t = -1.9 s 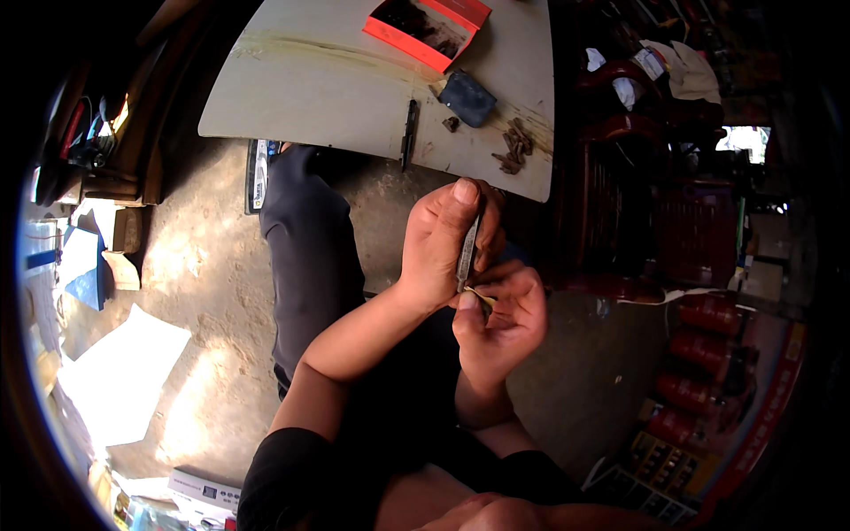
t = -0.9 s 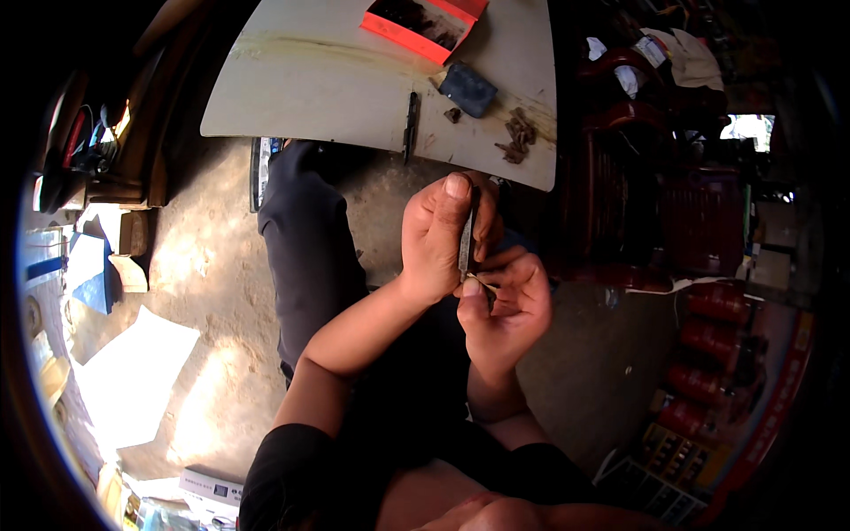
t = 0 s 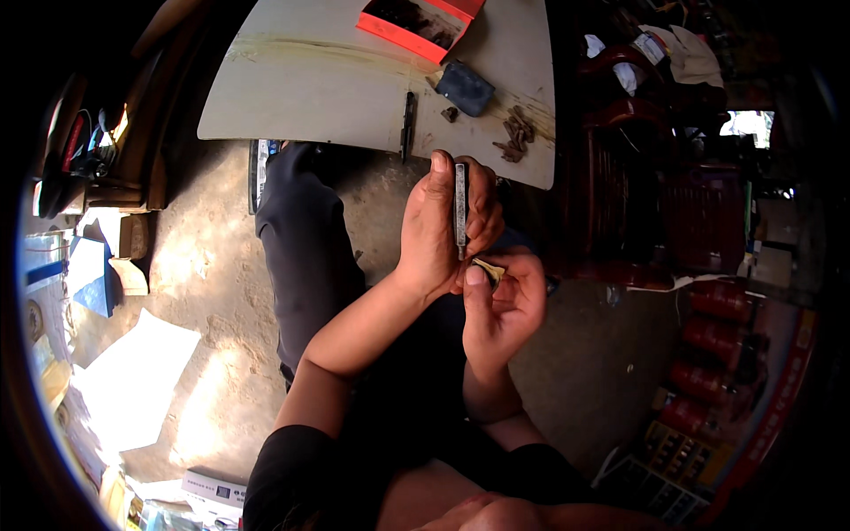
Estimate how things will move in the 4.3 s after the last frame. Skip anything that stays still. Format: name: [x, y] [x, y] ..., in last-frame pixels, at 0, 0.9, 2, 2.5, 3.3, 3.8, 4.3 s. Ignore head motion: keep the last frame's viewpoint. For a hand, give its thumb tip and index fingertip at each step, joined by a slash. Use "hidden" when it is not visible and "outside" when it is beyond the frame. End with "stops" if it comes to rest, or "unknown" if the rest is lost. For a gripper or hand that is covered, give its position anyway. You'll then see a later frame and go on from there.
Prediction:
slim metal tool: [461, 208] [472, 220] [474, 215] stops
left hand: [428, 147]/[470, 208] [446, 160]/[480, 225] [451, 153]/[477, 215] stops
right hand: [468, 271]/[486, 259] [466, 271]/[490, 281] [473, 266]/[497, 281] [466, 270]/[488, 280] [466, 271]/[490, 280] [474, 278]/[496, 287] [476, 270]/[496, 277]

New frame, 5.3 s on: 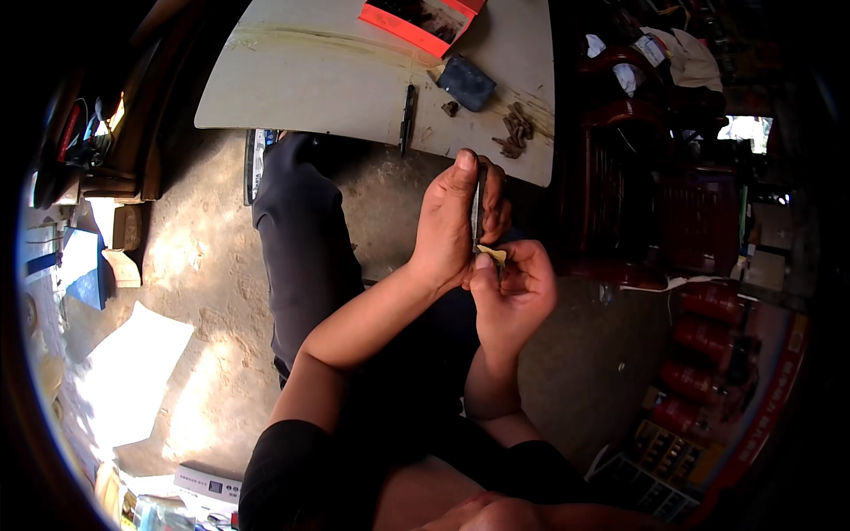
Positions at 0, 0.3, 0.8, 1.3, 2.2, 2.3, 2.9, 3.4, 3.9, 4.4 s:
small folded piece of sandpaper: [494, 256] [492, 260] [488, 264] [517, 259] [535, 241] [532, 247] [530, 252] [516, 255] [502, 258] [490, 261]
left hand: [459, 145]/[484, 205] [461, 149]/[484, 209] [458, 149]/[483, 207] [441, 143]/[468, 200] [453, 148]/[478, 204] [453, 148]/[478, 204] [446, 144]/[473, 200] [442, 140]/[469, 195] [434, 142]/[471, 200] [441, 144]/[473, 210]
right hand: [474, 259]/[491, 253] [473, 257]/[492, 255] [472, 259]/[486, 255] [530, 254]/[511, 248] [543, 257]/[533, 239] [544, 255]/[531, 239] [538, 250]/[526, 240] [530, 254]/[523, 239] [480, 259]/[491, 242] [476, 263]/[489, 252]

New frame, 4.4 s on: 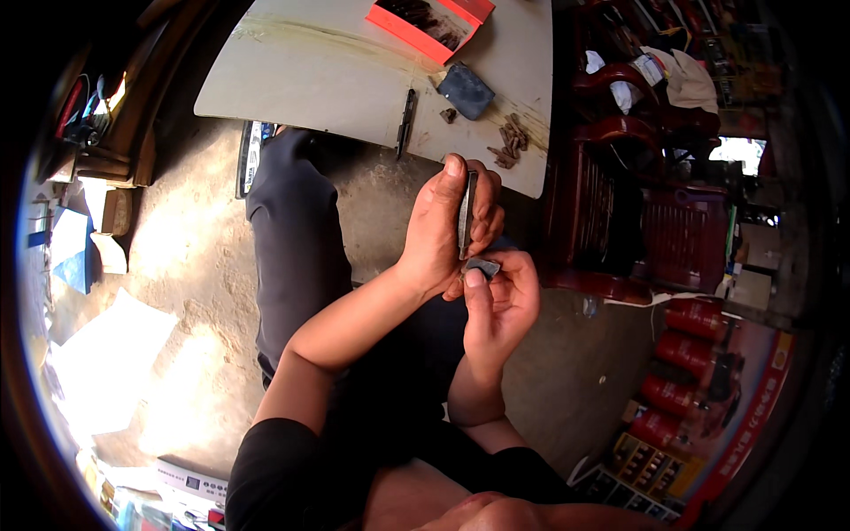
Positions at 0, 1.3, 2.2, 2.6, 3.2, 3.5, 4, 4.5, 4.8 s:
slim metal tool: [467, 214] [474, 221] [482, 226] stops
left hand: [445, 148]/[471, 215] [459, 162]/[479, 226] [472, 167]/[485, 234] [462, 161]/[480, 230] stops

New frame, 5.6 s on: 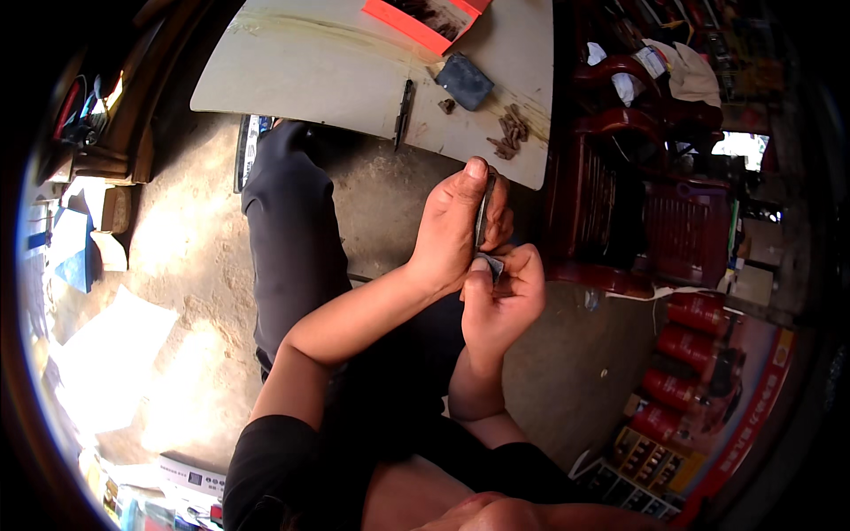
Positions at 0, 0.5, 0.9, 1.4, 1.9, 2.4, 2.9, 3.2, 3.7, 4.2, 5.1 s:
small folded piece of sandpaper: [491, 265] [488, 266] [488, 265] [492, 270] [491, 271] [489, 267] [491, 266] [492, 266] [491, 270] [491, 269] [502, 282]
right hand: [469, 262]/[483, 268] [467, 262]/[481, 266] [466, 263]/[480, 267] [470, 269]/[481, 269] [468, 270]/[480, 269] [467, 265]/[481, 269] [469, 265]/[483, 270] [469, 264]/[484, 270] [473, 268]/[482, 266] [502, 265]/[492, 255] [512, 263]/[499, 263]

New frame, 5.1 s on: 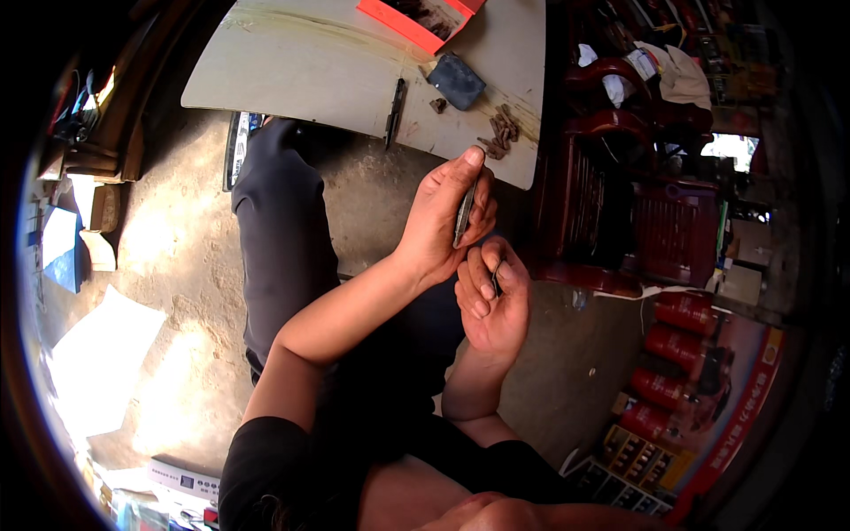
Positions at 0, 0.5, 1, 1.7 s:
slim metal tool: [465, 212] [465, 216] [465, 221] [472, 228]
right hand: [506, 262]/[492, 263] [460, 261]/[473, 261] [466, 260]/[477, 266] [469, 263]/[483, 271]

